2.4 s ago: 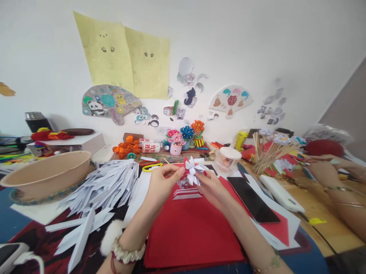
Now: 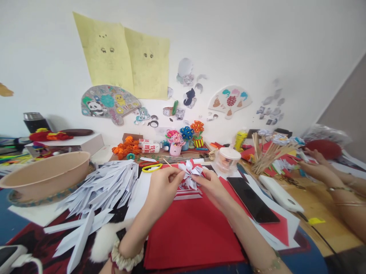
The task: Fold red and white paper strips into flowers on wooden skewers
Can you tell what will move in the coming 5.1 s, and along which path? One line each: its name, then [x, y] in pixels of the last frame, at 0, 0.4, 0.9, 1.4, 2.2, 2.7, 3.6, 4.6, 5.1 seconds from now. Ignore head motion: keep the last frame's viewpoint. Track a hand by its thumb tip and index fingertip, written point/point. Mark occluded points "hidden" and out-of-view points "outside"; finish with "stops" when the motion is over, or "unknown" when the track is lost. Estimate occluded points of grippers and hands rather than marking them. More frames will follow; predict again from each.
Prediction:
red and white paper flower: [190, 174] [192, 172] [193, 172] [193, 173] [193, 177] [190, 186] [189, 190] [189, 193] [190, 190]
left hand: [184, 172]/[184, 184] [185, 173]/[184, 179] [186, 175]/[186, 179] [186, 173]/[185, 178] [191, 172]/[191, 177] [192, 179]/[191, 176] [186, 179]/[184, 182] [187, 173]/[180, 185] [186, 173]/[185, 179]
right hand: [191, 176]/[189, 175] [194, 174]/[190, 170] [194, 173]/[192, 171] [194, 175]/[191, 173] [196, 174]/[193, 172] [189, 181]/[190, 183] [188, 194]/[183, 188] [190, 197]/[183, 173] [192, 188]/[188, 167]

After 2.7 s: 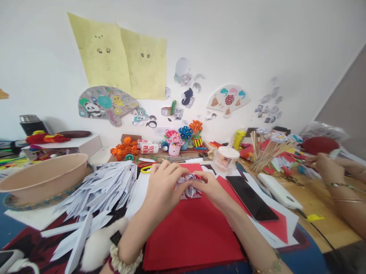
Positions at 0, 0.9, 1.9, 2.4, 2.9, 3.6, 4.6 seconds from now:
red and white paper flower: [188, 186] [188, 190] [187, 193] [189, 190] [192, 195] [192, 186] [198, 181]
left hand: [190, 179]/[189, 176] [184, 179]/[183, 183] [185, 173]/[178, 186] [184, 173]/[184, 179] [188, 180]/[182, 191] [188, 173]/[185, 182] [193, 181]/[193, 170]
right hand: [187, 181]/[188, 183] [187, 194]/[182, 188] [189, 197]/[182, 173] [191, 188]/[186, 167] [196, 196]/[186, 168] [198, 179]/[193, 165] [196, 185]/[191, 179]

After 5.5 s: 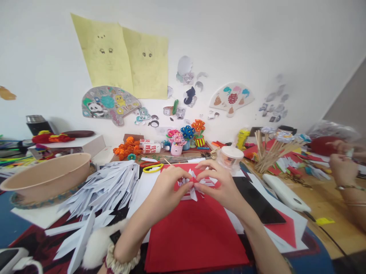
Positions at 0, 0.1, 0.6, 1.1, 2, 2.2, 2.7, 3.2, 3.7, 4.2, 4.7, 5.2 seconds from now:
red and white paper flower: [193, 183] [193, 181] [193, 180] [191, 176] [191, 175] [193, 175] [189, 174] [190, 173] [191, 168] [191, 169] [193, 168] [197, 167]
left hand: [192, 182]/[193, 185] [191, 182]/[193, 183] [190, 178]/[190, 183] [189, 176]/[190, 181] [189, 177]/[188, 180] [189, 178]/[190, 180] [185, 176]/[187, 177] [184, 177]/[186, 176] [185, 175]/[186, 178] [187, 175]/[188, 178] [187, 175]/[188, 178] [188, 177]/[191, 177]
right hand: [195, 184]/[196, 184] [195, 183]/[197, 184] [196, 178]/[199, 183] [195, 177]/[195, 182] [196, 179]/[194, 179] [200, 178]/[199, 181] [195, 179]/[194, 174] [193, 179]/[191, 178] [196, 178]/[192, 179] [196, 179]/[193, 178] [197, 178]/[195, 178] [201, 177]/[199, 182]

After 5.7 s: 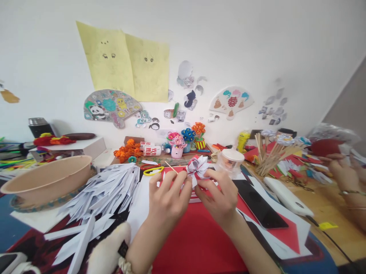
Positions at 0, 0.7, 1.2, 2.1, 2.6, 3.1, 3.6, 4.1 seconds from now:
red and white paper flower: [196, 170] [198, 172] [200, 175] [197, 180] [197, 187] [196, 199] stops
left hand: [188, 180]/[191, 181] [182, 173]/[191, 176] [185, 177]/[192, 175] [181, 180]/[194, 179] [184, 177]/[182, 183] [190, 187]/[187, 191] [189, 185]/[188, 192] [192, 181]/[191, 189]
right hand: [200, 180]/[199, 186] [207, 176]/[205, 157] [203, 182]/[199, 164] [201, 180]/[198, 170] [198, 187]/[192, 172] [190, 190]/[190, 190] [191, 188]/[191, 191] [191, 183]/[189, 183]

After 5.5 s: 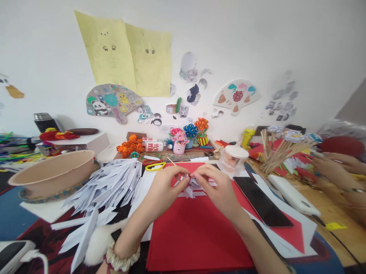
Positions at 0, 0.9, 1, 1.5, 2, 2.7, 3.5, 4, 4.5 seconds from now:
red and white paper flower: [190, 185] [189, 187] [187, 188] [188, 192] [186, 204] [185, 184] [189, 188] [187, 188] [186, 190]
left hand: [189, 179]/[190, 177] [185, 179]/[185, 179] [185, 178]/[184, 180] [185, 179]/[185, 183] [189, 179]/[187, 186] [177, 172]/[179, 169] [177, 184]/[182, 187] [184, 175]/[184, 178] [184, 176]/[183, 179]
right hand: [195, 176]/[191, 179] [190, 178]/[189, 180] [189, 180]/[188, 180] [188, 181]/[188, 183] [188, 185]/[189, 185] [184, 187]/[183, 180] [192, 190]/[186, 181] [189, 188]/[184, 175] [188, 184]/[187, 177]

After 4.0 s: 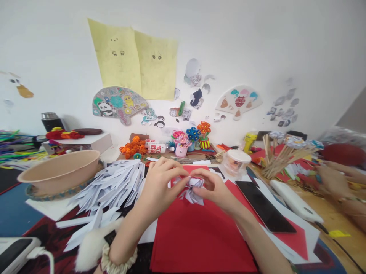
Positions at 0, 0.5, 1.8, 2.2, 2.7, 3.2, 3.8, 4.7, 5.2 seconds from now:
left hand: [190, 177]/[190, 179] [190, 177]/[189, 181] [188, 188]/[190, 186] [182, 189]/[181, 192] [187, 184]/[187, 186] [184, 177]/[185, 182] [190, 181]/[186, 187] [188, 184]/[185, 187] [190, 185]/[187, 183]
right hand: [195, 190]/[190, 177] [193, 185]/[192, 178] [195, 200]/[188, 175] [195, 199]/[188, 176] [195, 196]/[191, 172] [193, 191]/[193, 168] [196, 196]/[191, 171] [197, 196]/[191, 172] [194, 191]/[191, 171]

